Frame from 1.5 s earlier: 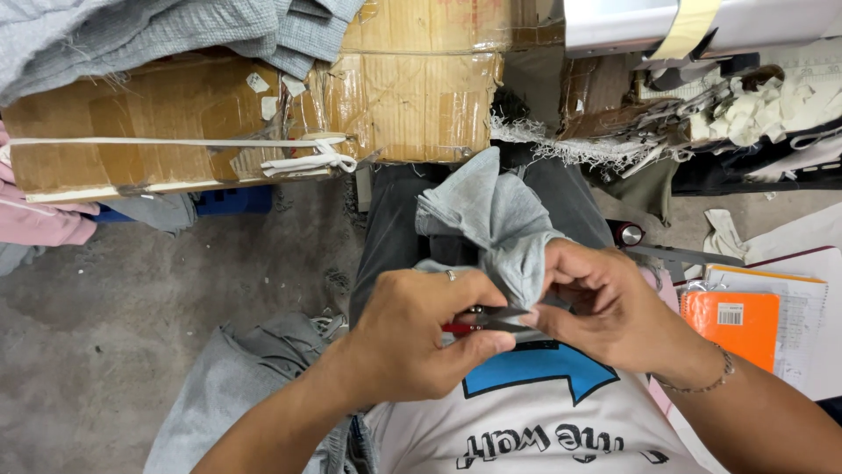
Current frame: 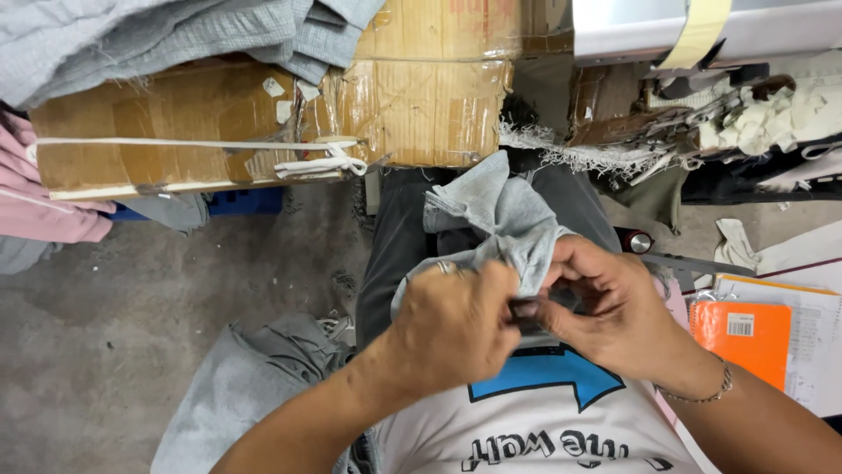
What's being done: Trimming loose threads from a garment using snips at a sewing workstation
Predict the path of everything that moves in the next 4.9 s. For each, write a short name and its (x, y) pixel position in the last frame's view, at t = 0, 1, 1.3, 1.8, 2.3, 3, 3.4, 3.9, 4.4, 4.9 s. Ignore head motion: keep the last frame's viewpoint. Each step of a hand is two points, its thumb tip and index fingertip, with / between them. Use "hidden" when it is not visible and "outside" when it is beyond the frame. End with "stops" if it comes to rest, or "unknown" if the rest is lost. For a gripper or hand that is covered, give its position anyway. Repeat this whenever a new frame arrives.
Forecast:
grey garment piece: (500, 237) (508, 241) (513, 229) (522, 226) (535, 228) (533, 228) (535, 224) (530, 222) (518, 218) (510, 255)
red-handled thread snips: (518, 311) (495, 340) (504, 303) (503, 301) (524, 279) (526, 274) (524, 271) (534, 264) (519, 287) (457, 229)
left hand: (513, 318)/(508, 297) (514, 305)/(522, 309) (500, 289)/(533, 269) (504, 290)/(504, 283) (539, 287)/(536, 245) (537, 282)/(533, 240) (534, 281)/(534, 240) (534, 271)/(537, 239) (506, 266)/(533, 237) (492, 242)/(506, 242)
right hand: (524, 306)/(529, 283) (539, 290)/(540, 257) (543, 284)/(541, 260) (548, 278)/(543, 246) (569, 260)/(567, 209) (565, 263)/(565, 208) (563, 265)/(561, 211) (557, 268)/(556, 213) (561, 252)/(555, 207) (618, 281)/(598, 303)

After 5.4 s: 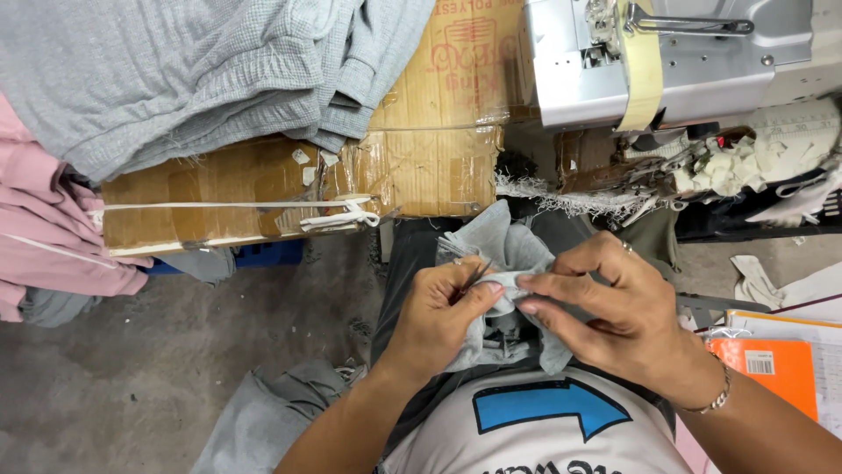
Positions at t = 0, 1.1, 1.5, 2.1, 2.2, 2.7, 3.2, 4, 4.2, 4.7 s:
grey garment piece: (504, 287) (515, 293) (512, 291) (509, 285) (509, 285) (513, 287) (520, 286) stops
red-handled thread snips: (468, 282) (454, 267) (455, 272) (459, 274) (456, 276) (470, 272) (477, 265) (479, 272) (473, 268) (469, 265)
left hand: (499, 285)/(494, 308) (486, 279)/(500, 289) (478, 280)/(495, 288) (484, 284)/(498, 290) (492, 290)/(504, 288) (510, 284)/(514, 286) (510, 282)/(519, 283) (512, 284)/(518, 286) (505, 278)/(512, 280) (499, 268)/(504, 272)
right hand: (528, 305)/(527, 281) (632, 320)/(633, 328) (564, 297)/(564, 281) (532, 300)/(533, 273) (532, 299)/(534, 273) (543, 305)/(539, 274) (553, 292)/(547, 284) (566, 301)/(565, 307) (600, 298)/(616, 314) (681, 357)/(685, 374)

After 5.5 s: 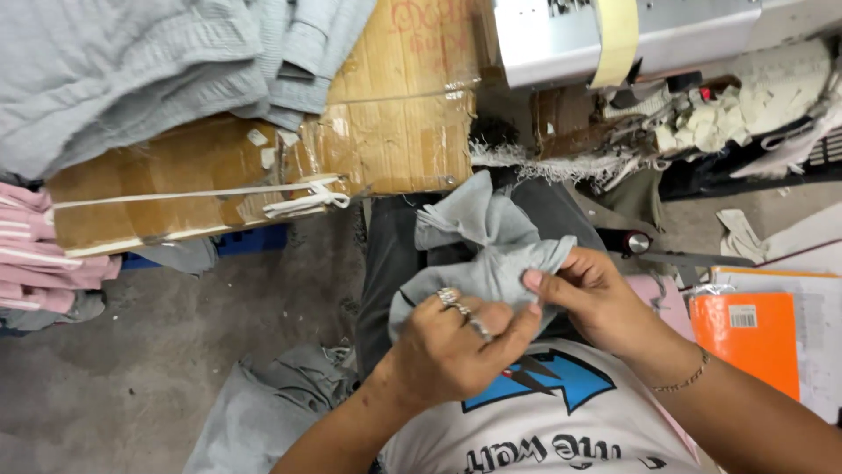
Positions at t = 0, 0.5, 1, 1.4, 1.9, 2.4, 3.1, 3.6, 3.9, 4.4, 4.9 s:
grey garment piece: (487, 263) (489, 261) (500, 248) (504, 252) (498, 257) (494, 262) (528, 321) (507, 301) (498, 296) (527, 269) (521, 247)
red-handled thread snips: (520, 377) (496, 356) (491, 305) (487, 280) (497, 299) (520, 342) (527, 272) (478, 227) (461, 210) (481, 246) (537, 313)
left hand: (527, 317)/(536, 310) (496, 311)/(520, 308) (521, 323)/(514, 262) (522, 281)/(513, 292) (521, 292)/(511, 290) (523, 312)/(526, 312) (549, 286)/(560, 283) (508, 240)/(510, 252) (489, 210)/(496, 226) (519, 259)/(511, 208) (546, 318)/(548, 276)
right hand: (531, 280)/(523, 287) (525, 300)/(514, 278) (531, 308)/(523, 273) (550, 299)/(551, 283) (559, 294)/(550, 294) (554, 314)/(541, 296) (627, 338)/(595, 332) (577, 299)/(566, 322) (554, 317)/(552, 308) (567, 291)/(560, 290) (573, 289)/(562, 290)

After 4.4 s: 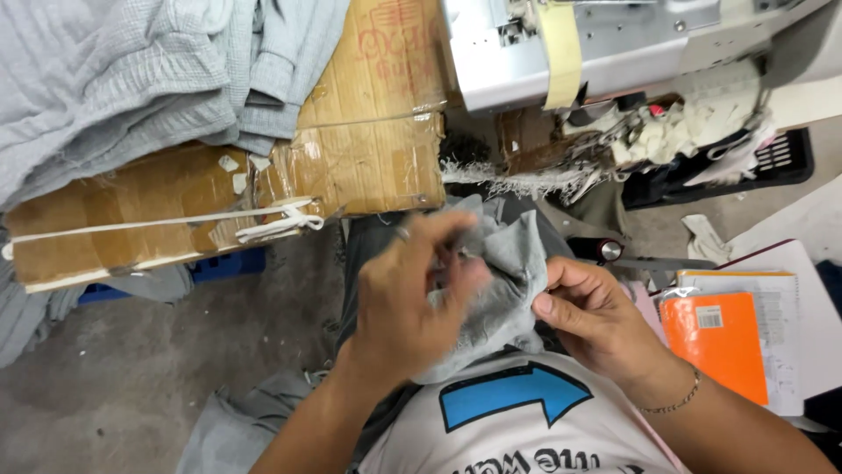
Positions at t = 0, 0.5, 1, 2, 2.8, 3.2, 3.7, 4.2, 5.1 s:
grey garment piece: (497, 283) (489, 263) (487, 265) (481, 263) (476, 266) (477, 267) (476, 267) (488, 262) (483, 263)
red-handled thread snips: (447, 263) (505, 325) (505, 326) (500, 328) (489, 331) (492, 331) (491, 331) (470, 315) (516, 316)
left hand: (482, 274)/(474, 226) (513, 330)/(514, 290) (509, 332)/(512, 290) (507, 336)/(505, 302) (493, 337)/(497, 299) (498, 336)/(496, 301) (496, 335)/(494, 302) (490, 327)/(488, 283) (519, 322)/(515, 279)
right hand: (536, 303)/(530, 302) (541, 301)/(531, 302) (539, 304)/(531, 301) (527, 305)/(524, 316) (524, 306)/(521, 309) (524, 307)/(521, 311) (524, 310)/(519, 307) (537, 290)/(540, 290) (545, 296)/(565, 268)

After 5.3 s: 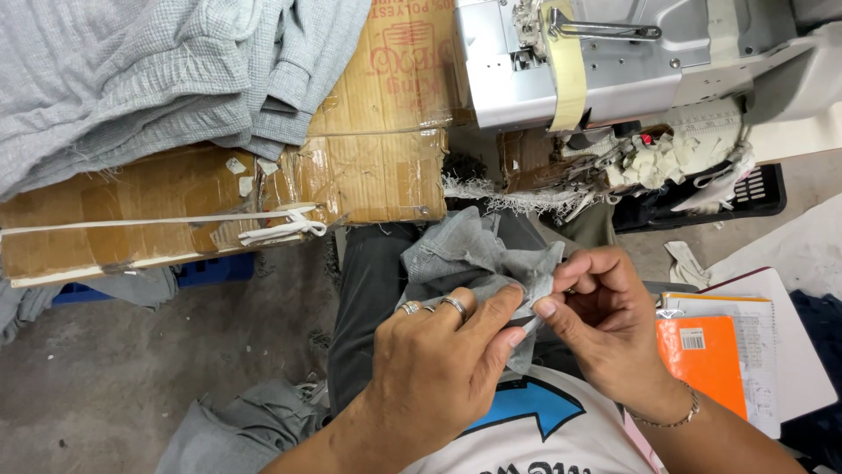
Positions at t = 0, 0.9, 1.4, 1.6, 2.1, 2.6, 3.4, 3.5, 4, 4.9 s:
left hand: (519, 327)/(518, 288) (508, 329)/(509, 298) (508, 333)/(505, 303) (509, 335)/(504, 299) (501, 339)/(507, 319) (501, 332)/(505, 314) (512, 328)/(511, 292) stops
right hand: (543, 306)/(564, 280) (537, 311)/(566, 292) (535, 314)/(565, 295) (534, 316)/(564, 297) (529, 321)/(567, 303) (531, 321)/(568, 304) (534, 310)/(561, 290) (534, 309)/(563, 290) (534, 312)/(565, 294) (532, 314)/(566, 297)

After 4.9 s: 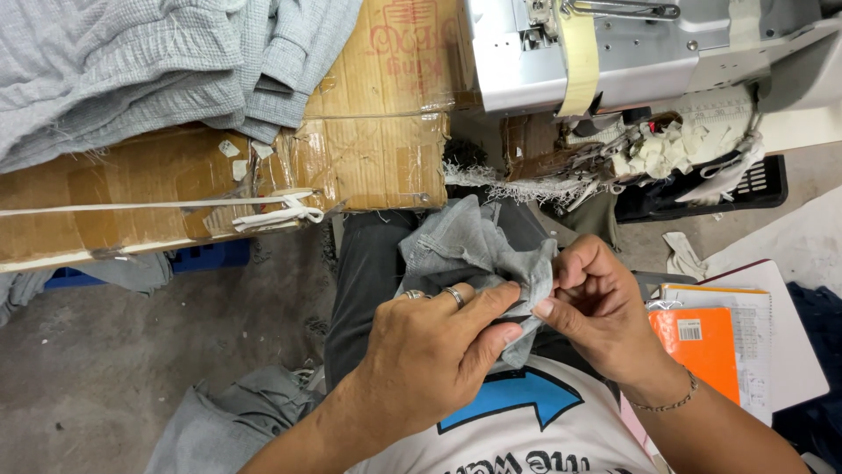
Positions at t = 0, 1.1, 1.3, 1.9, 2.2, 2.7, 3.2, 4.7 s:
red-handled thread snips: (509, 319) (507, 322) (509, 322) (512, 325) (512, 325) (513, 328) (506, 325) (470, 326)
left hand: (515, 325)/(514, 289) (516, 334)/(515, 292) (516, 334)/(513, 296) (519, 332)/(512, 298) (521, 331)/(514, 297) (518, 339)/(505, 314) (514, 334)/(510, 298) (520, 357)/(491, 293)

